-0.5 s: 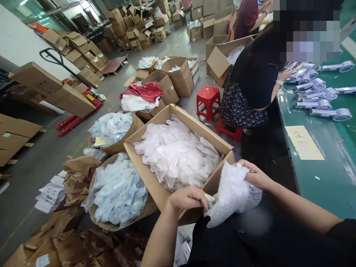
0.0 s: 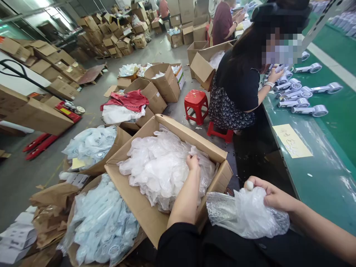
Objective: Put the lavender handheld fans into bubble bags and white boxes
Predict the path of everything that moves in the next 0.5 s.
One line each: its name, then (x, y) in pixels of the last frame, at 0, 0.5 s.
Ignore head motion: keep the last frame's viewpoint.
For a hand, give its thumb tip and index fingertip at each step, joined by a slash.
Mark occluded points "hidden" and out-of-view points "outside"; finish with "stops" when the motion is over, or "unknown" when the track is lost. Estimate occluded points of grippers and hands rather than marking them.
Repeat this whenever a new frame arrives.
bunch of clear bubble bags: (249, 213) (223, 220)
left hand: (197, 155)/(197, 153) (204, 220)/(205, 222)
right hand: (259, 203)/(247, 189) (218, 214)/(217, 210)

